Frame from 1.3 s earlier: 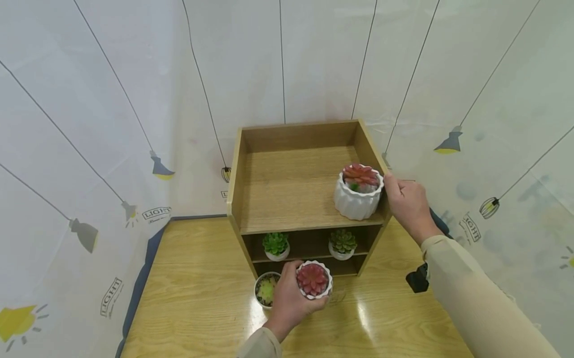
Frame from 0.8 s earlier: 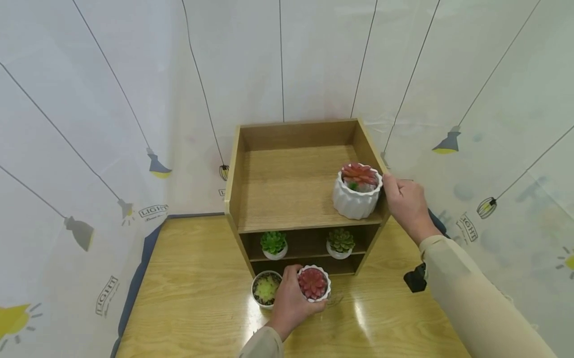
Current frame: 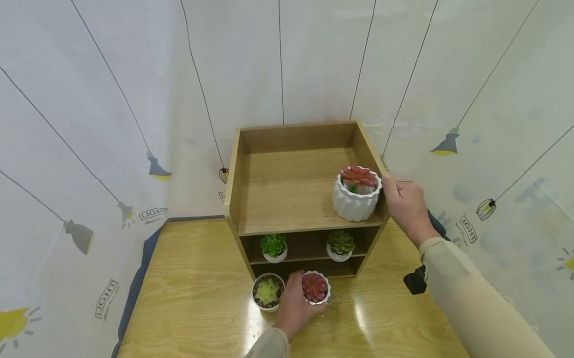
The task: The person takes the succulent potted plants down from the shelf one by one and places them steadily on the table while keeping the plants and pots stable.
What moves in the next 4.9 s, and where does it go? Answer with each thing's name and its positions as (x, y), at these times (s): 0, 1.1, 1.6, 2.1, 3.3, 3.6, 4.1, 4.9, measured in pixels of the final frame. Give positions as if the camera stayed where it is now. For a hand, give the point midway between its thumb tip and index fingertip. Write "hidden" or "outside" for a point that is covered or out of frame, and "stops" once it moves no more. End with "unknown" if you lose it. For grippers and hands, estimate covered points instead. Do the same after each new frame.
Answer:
left hand: (316, 283) (313, 283) (312, 284) (310, 285) (311, 275) (305, 269) (292, 255) (271, 212)

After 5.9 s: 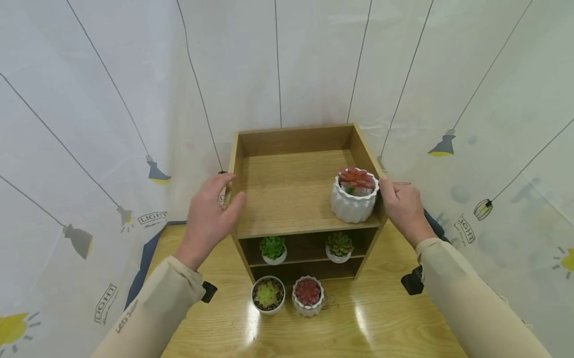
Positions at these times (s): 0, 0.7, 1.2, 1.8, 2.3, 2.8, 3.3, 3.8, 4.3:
right hand: (383, 192) (383, 192) (384, 192) (385, 192) (378, 189) (375, 174) (358, 181) (352, 185) (350, 187)

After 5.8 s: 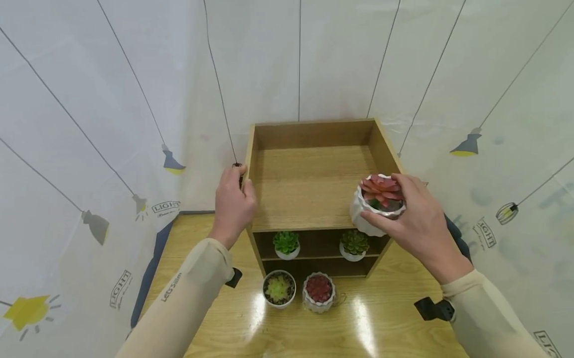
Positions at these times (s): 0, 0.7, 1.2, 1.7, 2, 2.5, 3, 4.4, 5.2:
orange-red succulent in white ribbed pot: (378, 203) (386, 216) (391, 233) (396, 252) (395, 259) (390, 269) (386, 277) (371, 286) (367, 289)
right hand: (371, 196) (376, 210) (383, 226) (387, 244) (385, 252) (382, 262) (378, 269) (366, 275) (362, 277)

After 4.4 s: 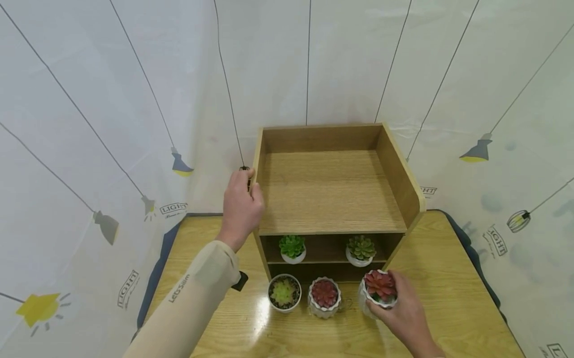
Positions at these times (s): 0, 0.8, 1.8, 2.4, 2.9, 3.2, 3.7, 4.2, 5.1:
orange-red succulent in white ribbed pot: (378, 291) (374, 295) (368, 299) stops
right hand: (373, 280) (369, 283) (365, 288) (364, 289) (362, 288) (363, 288) (365, 289) (364, 273) (360, 254)

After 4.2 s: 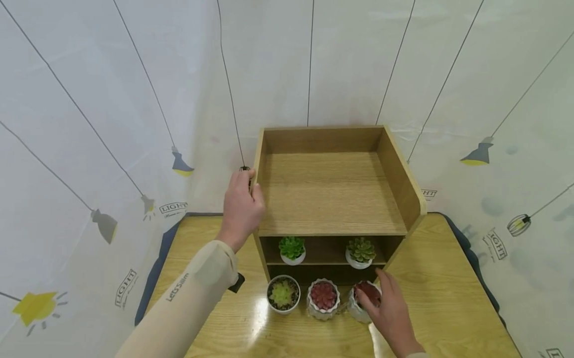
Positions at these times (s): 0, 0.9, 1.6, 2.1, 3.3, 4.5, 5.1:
olive-green succulent in small white pot: (361, 252) (361, 252) (360, 252) (361, 252) (376, 267) (395, 282) (402, 286)
right hand: (364, 275) (359, 256) (357, 250) (358, 250) (373, 263) (390, 276) (397, 280)

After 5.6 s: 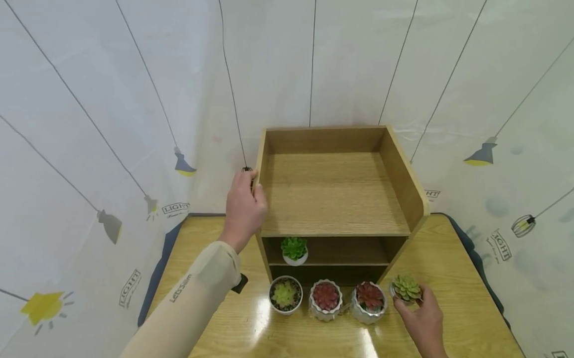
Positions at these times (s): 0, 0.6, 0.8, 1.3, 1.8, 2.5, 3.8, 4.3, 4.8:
olive-green succulent in small white pot: (406, 290) (406, 296) (405, 296) (404, 299) (405, 304) (401, 307) stops
right hand: (401, 286) (402, 291) (402, 293) (401, 295) (401, 301) (396, 303) (393, 301) (395, 301) (397, 298)

